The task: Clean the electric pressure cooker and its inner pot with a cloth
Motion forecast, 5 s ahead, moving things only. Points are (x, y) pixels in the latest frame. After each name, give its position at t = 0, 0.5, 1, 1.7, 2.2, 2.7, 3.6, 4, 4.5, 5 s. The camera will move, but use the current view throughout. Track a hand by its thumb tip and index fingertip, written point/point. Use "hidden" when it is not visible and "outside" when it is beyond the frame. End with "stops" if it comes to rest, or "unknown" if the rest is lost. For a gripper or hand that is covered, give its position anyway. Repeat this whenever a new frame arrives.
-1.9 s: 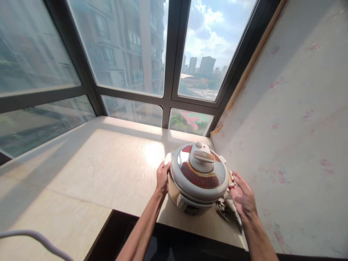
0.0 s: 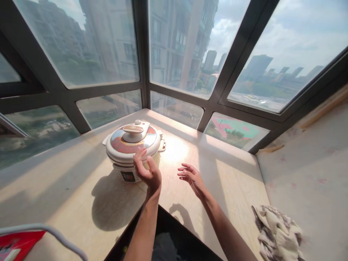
cream and yellow pressure cooker body: (133, 164) (133, 164) (133, 164) (133, 164) (133, 164) (140, 163) (168, 175) (196, 192) (210, 199) (206, 200)
white and brown cooker lid: (133, 139) (133, 139) (133, 139) (133, 139) (133, 139) (137, 140) (168, 151) (205, 163) (222, 169) (223, 170)
left hand: (149, 158)/(147, 152) (215, 203)/(219, 203) (208, 208)/(213, 209) (204, 208)/(210, 210) (127, 175)/(127, 172) unknown
right hand: (183, 171)/(182, 165) (233, 202)/(229, 198) (237, 217)/(234, 213) (235, 218)/(231, 213) (206, 181)/(205, 178) (160, 141)/(160, 142) (193, 154)/(194, 153) (232, 169)/(231, 170) (252, 181)/(250, 184) (247, 161)/(249, 147)

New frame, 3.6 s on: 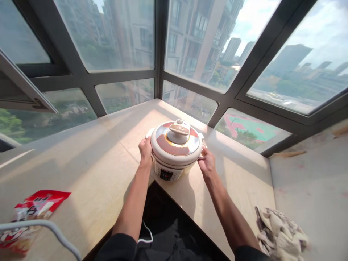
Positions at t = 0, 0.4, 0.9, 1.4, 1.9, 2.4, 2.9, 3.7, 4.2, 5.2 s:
cream and yellow pressure cooker body: (174, 164) (202, 184) (217, 192) (213, 193) (214, 192) (216, 193) (216, 194) (216, 187) (223, 180) hidden
white and brown cooker lid: (177, 141) (213, 157) (230, 166) (232, 166) (227, 167) (227, 166) (229, 166) (240, 160) (276, 136) (254, 162)
left hand: (151, 136)/(150, 142) (186, 147)/(184, 151) (199, 154)/(198, 155) (195, 148)/(191, 145) (196, 148)/(194, 153) (196, 148)/(193, 153) (196, 148)/(192, 154) (195, 148)/(192, 154) (195, 148)/(195, 152) unknown
right hand: (202, 147)/(202, 147) (241, 167)/(240, 168) (261, 182)/(259, 184) (261, 160)/(265, 147) (221, 155)/(223, 149) (221, 153)/(224, 149) (222, 150)/(228, 149) (242, 139)/(245, 146) (286, 122)/(286, 131) (256, 153)/(259, 154)

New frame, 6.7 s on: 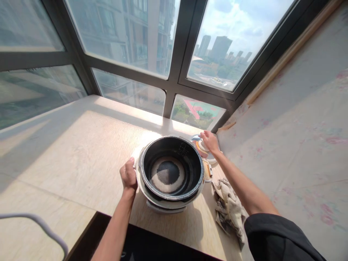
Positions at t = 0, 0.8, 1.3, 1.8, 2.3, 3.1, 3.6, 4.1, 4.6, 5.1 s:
cream and yellow pressure cooker body: (170, 181) (150, 174) stops
gold inner pot with black interior: (172, 168) (172, 168) (170, 173) (181, 165) (297, 244) (238, 259) (234, 241) (212, 219) (212, 212) (206, 209)
left hand: (132, 159)/(132, 170) (125, 166)/(130, 164) (140, 172)/(140, 162) unknown
right hand: (202, 134)/(202, 133) (197, 165)/(194, 165) (192, 166)/(197, 172) (219, 165)/(213, 158) outside outside outside/(265, 247) (235, 249)/(240, 223) (235, 237)/(238, 212) (231, 225)/(229, 203)

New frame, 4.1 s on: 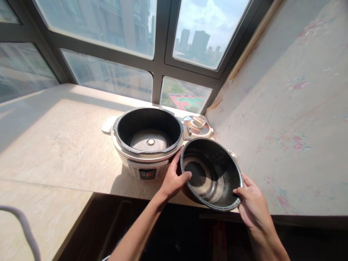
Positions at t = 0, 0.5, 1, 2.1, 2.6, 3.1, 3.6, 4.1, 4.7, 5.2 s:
gold inner pot with black interior: (211, 174) (210, 170) (204, 171) (201, 171) (203, 172) (205, 175) (199, 176) (203, 176) stops
grey and beige patterned cloth: (232, 155) (232, 155) (232, 155) (231, 164) (233, 192) (273, 191) (209, 179) (205, 188) (193, 175) (202, 184)
left hand: (192, 173)/(185, 147) (191, 177)/(181, 151) (189, 179)/(175, 157) (187, 182)/(173, 165) (189, 181)/(175, 167) (187, 184)/(176, 167) (183, 177)/(176, 163) (184, 180)/(175, 160) (186, 180)/(176, 159) (180, 178)/(175, 160)
right hand: (233, 189)/(235, 171) (232, 181)/(232, 164) (227, 175)/(224, 160) (219, 167)/(218, 156) (222, 171)/(217, 171) (265, 177)/(260, 173) (205, 173)/(198, 167) (210, 192)/(200, 192) (191, 180)/(181, 165) (198, 182)/(186, 168)

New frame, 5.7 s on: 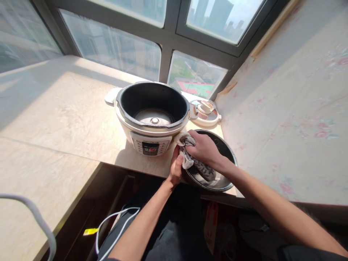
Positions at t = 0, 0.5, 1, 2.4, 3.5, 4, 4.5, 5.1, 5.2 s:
gold inner pot with black interior: (209, 161) (208, 159) (207, 160) (209, 160) (208, 160) (207, 160) (207, 160) (219, 167) (219, 167)
grey and beige patterned cloth: (194, 155) (217, 151) hidden (208, 176) (211, 173) (199, 165) (227, 156) (154, 192) (140, 199)
left hand: (181, 154)/(183, 142) (190, 158)/(182, 139) (188, 156)/(184, 141) (188, 158)/(182, 144) (186, 159)/(186, 149) (186, 159)/(188, 149) (186, 154)/(188, 146) (152, 194)/(163, 178) (141, 194)/(150, 184)
right hand: (189, 146)/(187, 142) (219, 131)/(217, 128) unknown

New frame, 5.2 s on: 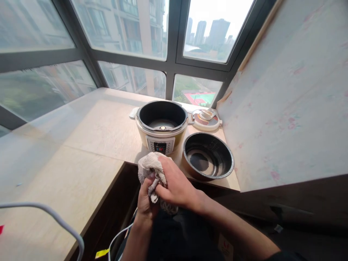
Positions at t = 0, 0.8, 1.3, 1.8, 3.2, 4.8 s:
gold inner pot with black interior: (208, 157) (208, 158) (218, 166) (207, 150) (250, 150) (247, 142)
grey and beige patterned cloth: (154, 176) (173, 170) (185, 163) (222, 186) hidden (202, 173)
left hand: (154, 172)/(160, 170) (174, 168)/(165, 159) (187, 166)/(173, 151) (229, 197)/(216, 166) unknown
right hand: (155, 185)/(151, 159) (204, 175)/(205, 176) (222, 185)/(232, 192) (231, 178)/(233, 181) (283, 169)/(284, 159) (277, 157)/(279, 152)

